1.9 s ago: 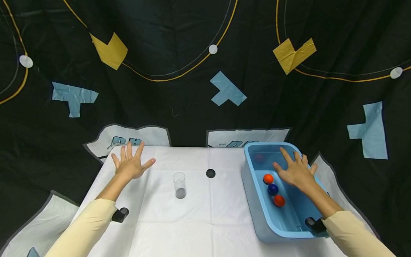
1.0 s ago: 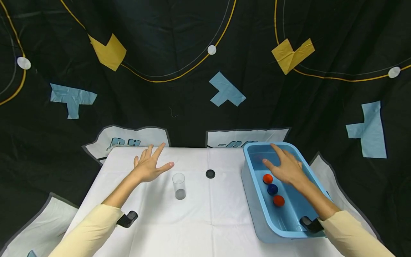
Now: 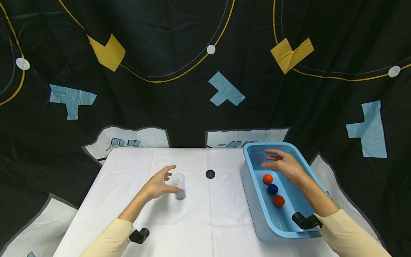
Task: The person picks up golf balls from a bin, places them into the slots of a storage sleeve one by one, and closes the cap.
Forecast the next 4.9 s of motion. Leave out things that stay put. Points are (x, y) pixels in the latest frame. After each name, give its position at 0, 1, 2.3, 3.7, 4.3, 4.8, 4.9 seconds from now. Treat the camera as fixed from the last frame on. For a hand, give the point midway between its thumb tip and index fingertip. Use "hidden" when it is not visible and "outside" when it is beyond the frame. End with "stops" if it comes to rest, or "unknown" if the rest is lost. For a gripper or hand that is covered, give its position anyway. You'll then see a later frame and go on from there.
left hand: (178, 178) (182, 185) (187, 178) (187, 182) stops
right hand: (265, 157) (265, 162) (278, 170) (279, 190) (279, 193) stops

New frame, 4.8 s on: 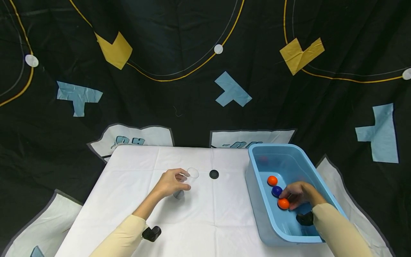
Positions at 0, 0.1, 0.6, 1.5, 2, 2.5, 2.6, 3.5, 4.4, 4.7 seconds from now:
clear plastic golf ball sleeve: (186, 183) (186, 183) (185, 183) (188, 184) (191, 182) (197, 179) (199, 178) (208, 177) stops
orange golf ball: (283, 204) (284, 204) (283, 204) (279, 187) (277, 171) (257, 161) (253, 160) (225, 165) (225, 170) (215, 175)
left hand: (191, 183) (191, 183) (190, 183) (193, 182) (197, 180) (205, 177) (207, 177) (216, 176) stops
right hand: (283, 198) (283, 198) (283, 200) (279, 182) (276, 165) (256, 156) (251, 156) (224, 160) (223, 165) (226, 165)

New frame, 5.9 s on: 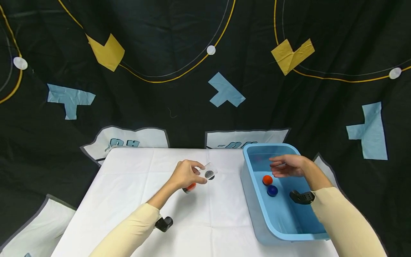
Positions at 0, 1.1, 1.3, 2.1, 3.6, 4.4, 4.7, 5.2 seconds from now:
blue golf ball: (272, 191) (272, 191) (272, 191) (272, 191) (266, 180) (265, 166) (261, 158) (236, 156)
right hand: (271, 162) (280, 186) (279, 186) (275, 186) (269, 175) (267, 160) (263, 152) (236, 152)

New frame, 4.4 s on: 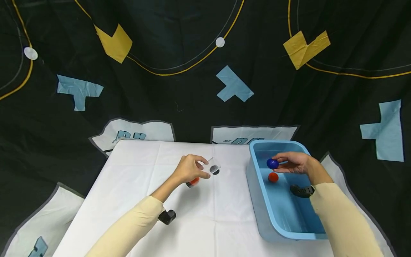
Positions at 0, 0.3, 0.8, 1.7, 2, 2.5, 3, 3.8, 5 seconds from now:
blue golf ball: (272, 163) (268, 155) (242, 153) (221, 162) (220, 162) (206, 170) (204, 170) (205, 172) (203, 173)
right hand: (274, 158) (271, 149) (242, 148) (219, 158) (218, 159) (221, 157) (244, 144) (279, 158) (280, 176)

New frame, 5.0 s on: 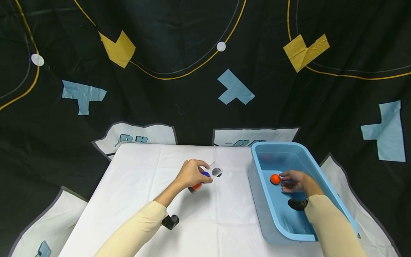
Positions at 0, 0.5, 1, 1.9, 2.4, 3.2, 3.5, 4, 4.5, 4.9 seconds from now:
orange golf ball: (275, 179) (275, 179) (276, 179) (275, 177) (274, 169) (277, 162) (270, 155) (242, 158) (227, 167) (225, 167)
right hand: (282, 178) (280, 177) (278, 177) (276, 174) (275, 165) (276, 157) (269, 150) (240, 156) (224, 164) (223, 164)

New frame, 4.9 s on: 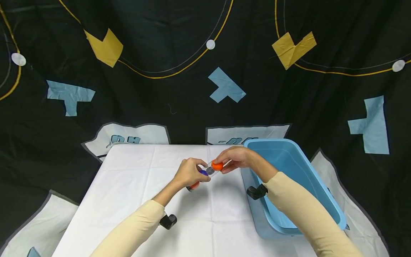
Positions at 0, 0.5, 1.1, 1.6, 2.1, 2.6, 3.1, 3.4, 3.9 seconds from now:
clear plastic golf ball sleeve: (202, 176) (199, 174) (186, 176) (181, 178) (180, 180) (182, 180) (183, 180) (184, 179) (184, 176)
orange golf ball: (195, 185) (191, 183) (179, 185) (174, 188) (173, 189) (175, 189) (177, 188) stops
blue golf ball: (203, 173) (200, 172) (187, 172) (182, 176) (181, 177) (183, 177) (184, 176) (185, 175) (185, 172)
orange golf ball: (217, 166) (208, 167) (195, 167) (189, 170) (189, 172) (190, 172) (192, 171) (193, 170) (192, 167)
round black cap: (210, 171) (210, 171) (210, 171) (210, 171) (210, 171) (210, 169) (210, 170) (210, 170) (205, 161)
left hand: (211, 174) (207, 172) (193, 173) (189, 175) (188, 177) (189, 176) (191, 176) (192, 176) (192, 172)
right hand: (215, 163) (214, 160) (215, 156) (210, 158) (213, 165) (212, 169) (211, 171) (211, 172) (207, 163)

